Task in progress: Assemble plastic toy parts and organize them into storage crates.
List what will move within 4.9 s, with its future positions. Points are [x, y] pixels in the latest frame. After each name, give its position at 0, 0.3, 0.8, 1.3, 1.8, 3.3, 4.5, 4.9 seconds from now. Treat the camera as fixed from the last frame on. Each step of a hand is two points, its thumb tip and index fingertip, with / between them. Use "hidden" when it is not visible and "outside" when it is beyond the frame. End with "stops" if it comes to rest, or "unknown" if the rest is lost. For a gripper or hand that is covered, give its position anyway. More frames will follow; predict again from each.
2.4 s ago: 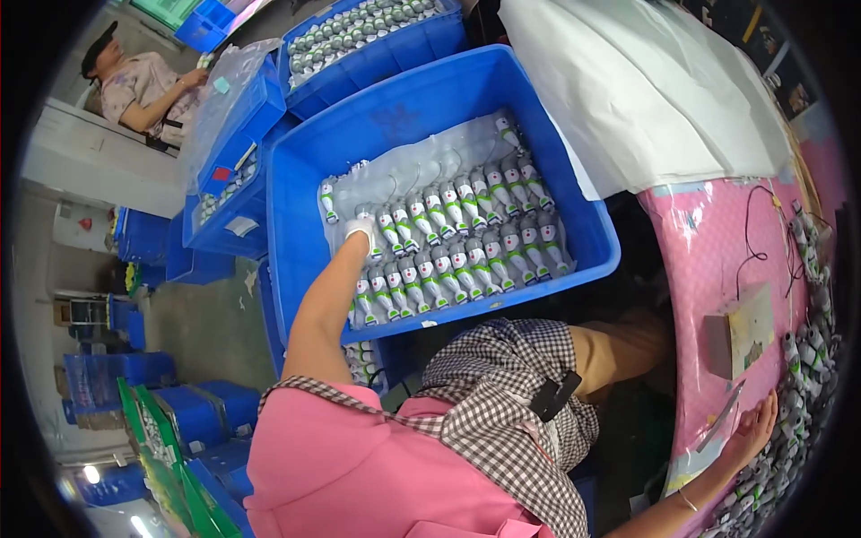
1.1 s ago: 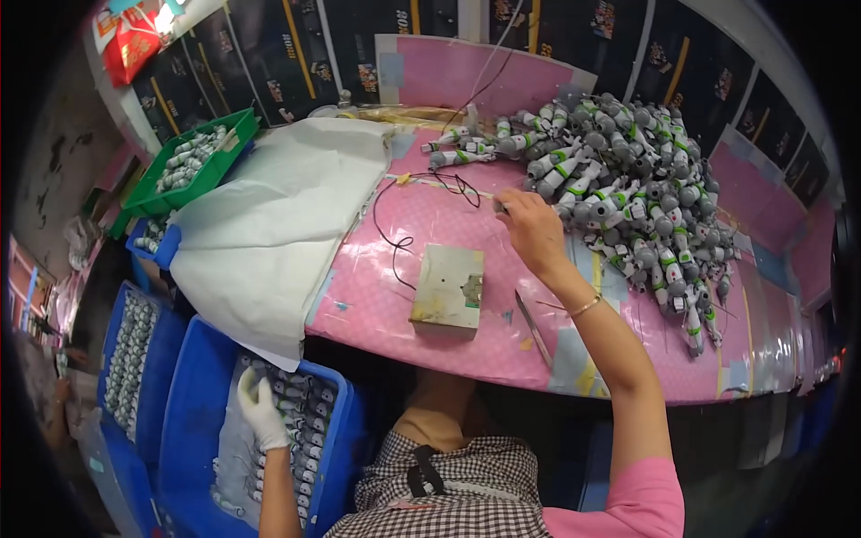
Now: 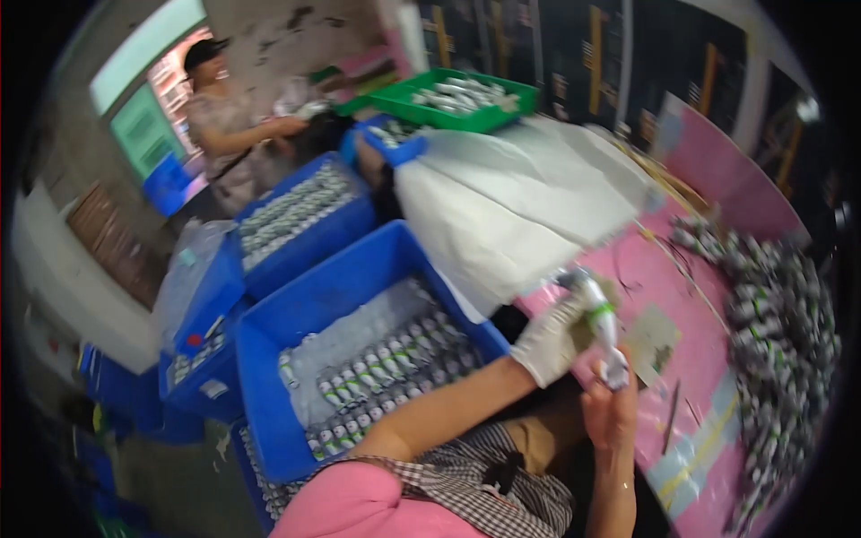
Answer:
white and green toy with gray head: [600, 315] [592, 337] [598, 340] [593, 345] [560, 342] [572, 362] [580, 404] [590, 416]
thin metal pin: [689, 404] [689, 404] [689, 404] [689, 404] [689, 404] [688, 398] [670, 362] [662, 368]
left hand: [579, 292]/[595, 281] [576, 303]/[601, 296] [581, 310]/[609, 313] [579, 326]/[598, 324] [547, 315]/[570, 314] [561, 349]/[575, 334] [596, 397]/[594, 397] [610, 403]/[604, 411]
right hand: [620, 384]/[612, 346] [586, 408]/[603, 366] [582, 404]/[603, 386] [583, 405]/[588, 387] [564, 400]/[570, 378] [693, 408]/[699, 406] [672, 378]/[662, 367] [673, 374]/[662, 366]

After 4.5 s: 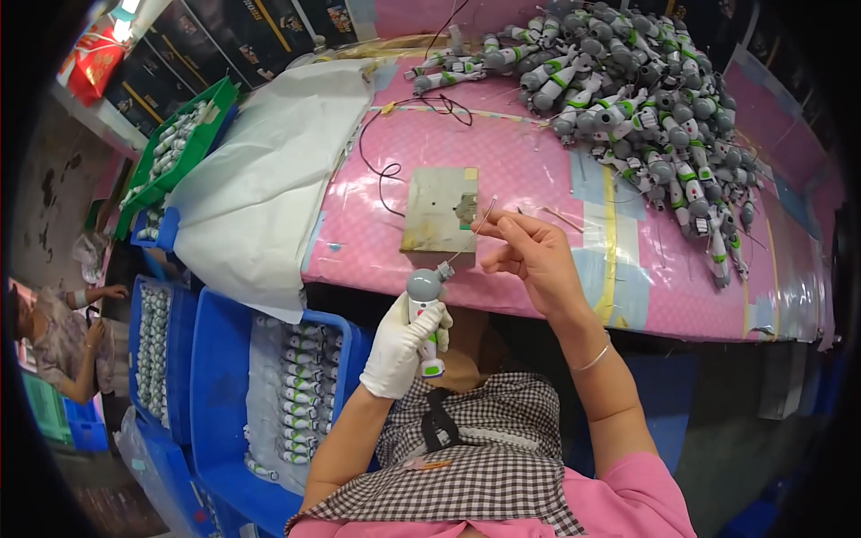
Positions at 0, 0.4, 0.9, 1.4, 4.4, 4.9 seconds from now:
white and green toy with gray head: [426, 323] [447, 324] [437, 300] [438, 273] [326, 506] [326, 506]
left hand: [433, 306]/[438, 303] [452, 300]/[462, 305] [454, 286]/[453, 287] [437, 240]/[452, 242] [316, 474]/[330, 482] [333, 477]/[332, 472]
right hand: [503, 224]/[487, 219] [505, 217]/[490, 216] [491, 215]/[488, 221] [486, 220]/[496, 223] unknown

